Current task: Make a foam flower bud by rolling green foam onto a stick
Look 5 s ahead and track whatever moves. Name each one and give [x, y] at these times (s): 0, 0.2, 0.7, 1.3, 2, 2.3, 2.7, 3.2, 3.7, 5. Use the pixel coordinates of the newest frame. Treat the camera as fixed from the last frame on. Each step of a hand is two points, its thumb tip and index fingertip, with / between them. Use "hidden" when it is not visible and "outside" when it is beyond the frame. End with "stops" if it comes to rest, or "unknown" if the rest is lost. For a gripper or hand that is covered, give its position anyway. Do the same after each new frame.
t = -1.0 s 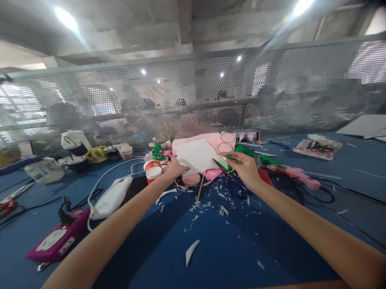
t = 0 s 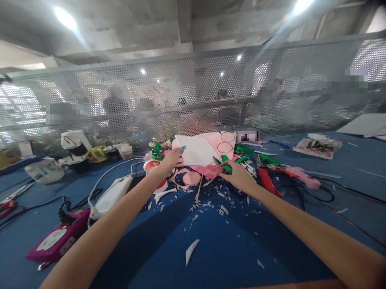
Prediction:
dark green foam strip: [226, 166] [223, 163] [215, 173] [187, 150] [186, 154] stops
light green foam sheet: [226, 163] [226, 163] [226, 163] [227, 163] [225, 161] [223, 152] [208, 167] [213, 169] [216, 173] [202, 171]
left hand: [186, 150]/[188, 151] [194, 166]/[193, 151] [210, 189]/[216, 177] [192, 161]/[188, 148] [197, 172]/[197, 162] [203, 171]/[201, 159] [206, 169]/[204, 164] [209, 172]/[208, 175] [217, 187]/[210, 162] [210, 178]/[206, 165]
right hand: [221, 173]/[220, 167] [218, 171]/[215, 158] [211, 185]/[202, 169] [231, 166]/[236, 163] [228, 164]/[231, 165] [229, 156]/[231, 158] [216, 170]/[217, 167] [216, 167]/[222, 175] [218, 167]/[220, 166] [227, 173]/[235, 175]

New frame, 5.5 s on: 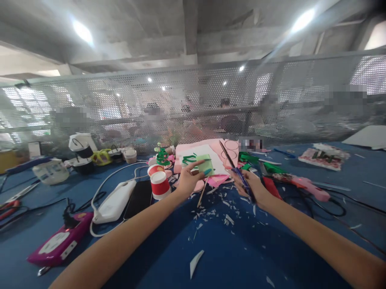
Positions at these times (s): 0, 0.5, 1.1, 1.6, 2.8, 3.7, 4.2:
light green foam sheet: [204, 165] [206, 156] [212, 157] [210, 153] [209, 151] [212, 152] [213, 153]
blue-handled scissors: [236, 170] [232, 173] [227, 176] stops
left hand: [208, 173]/[204, 161] [209, 164]/[202, 146] [216, 165]/[206, 146] [213, 163]/[204, 144] [210, 163]/[207, 142] [213, 164]/[208, 144] [215, 165]/[209, 144]

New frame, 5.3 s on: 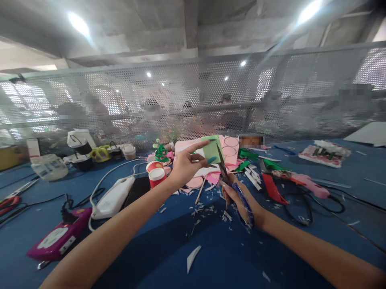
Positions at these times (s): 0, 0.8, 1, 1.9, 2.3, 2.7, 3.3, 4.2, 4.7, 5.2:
left hand: [211, 162]/[208, 142] [212, 161]/[207, 141] [214, 162]/[208, 141] [214, 162]/[208, 141] [213, 162]/[207, 141] [213, 162]/[207, 140] [213, 162]/[207, 140] [205, 154]/[203, 138] [206, 154]/[202, 140] [209, 161]/[208, 143]

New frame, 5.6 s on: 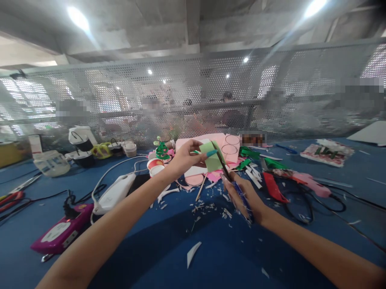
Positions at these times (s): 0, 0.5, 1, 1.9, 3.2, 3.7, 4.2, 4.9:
light green foam sheet: [212, 157] [206, 162] [208, 164] [205, 164] [215, 171] [217, 176] [221, 180] [220, 177]
blue-handled scissors: [227, 173] [222, 175] [223, 175] [230, 169] [234, 166] stops
light green foam strip: hidden hidden hidden hidden hidden hidden [220, 174] [213, 168]
left hand: [211, 155]/[207, 147] [207, 166]/[204, 170] [209, 168]/[206, 173] [207, 168]/[202, 172] [210, 174]/[208, 165] [213, 176]/[211, 169] [219, 188]/[218, 182] [208, 169]/[206, 170]
right hand: [224, 181]/[226, 187] [221, 182]/[223, 189] [221, 182]/[225, 189] [228, 173]/[231, 182] [223, 176]/[224, 162] [225, 174]/[221, 173] [222, 177]/[235, 184] [229, 168]/[232, 173]

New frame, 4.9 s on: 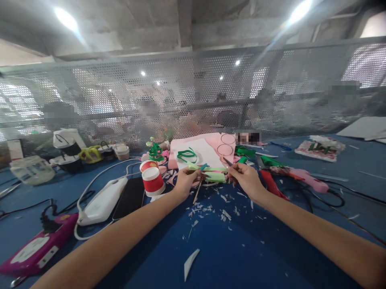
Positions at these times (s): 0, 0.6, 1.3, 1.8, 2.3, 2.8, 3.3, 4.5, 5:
light green foam strip: [209, 169] [212, 162] [218, 170] [222, 171] [213, 171] [222, 176] [215, 176] [215, 173] [228, 171]
left hand: [204, 169]/[202, 170] [191, 162]/[194, 166] [208, 177]/[206, 168] [214, 183]/[219, 176] [202, 183]/[223, 176] [206, 182]/[220, 181] [215, 188]/[220, 184] [217, 186]/[210, 199] [210, 174]/[209, 189]
right hand: [227, 167]/[229, 172] [235, 161]/[235, 166] [236, 159]/[237, 168] [235, 162]/[230, 162] [235, 164]/[241, 165] [229, 170]/[240, 172] [223, 170]/[219, 170] [218, 179]/[224, 188] [230, 163]/[228, 165]

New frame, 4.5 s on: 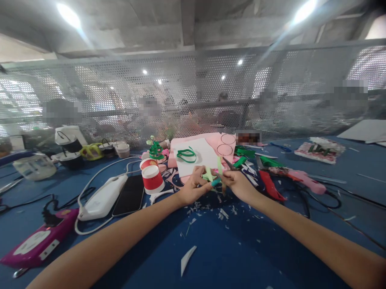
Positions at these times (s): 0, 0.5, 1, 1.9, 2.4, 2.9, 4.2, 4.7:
light green foam strip: [213, 173] [226, 171] [231, 172] [215, 179] [214, 181] [217, 183] stops
left hand: [215, 185]/[208, 197] [208, 173]/[207, 188] [208, 173]/[208, 187] [215, 183]/[210, 197] [214, 181]/[206, 194] [216, 185]/[214, 196] [211, 177]/[212, 181] [201, 167]/[201, 172]
right hand: [217, 178]/[222, 187] [229, 162]/[226, 164] [225, 167]/[221, 159] [220, 172]/[224, 174] [216, 181]/[219, 187] [218, 181]/[219, 196] [216, 176]/[219, 175] [217, 176]/[221, 181]

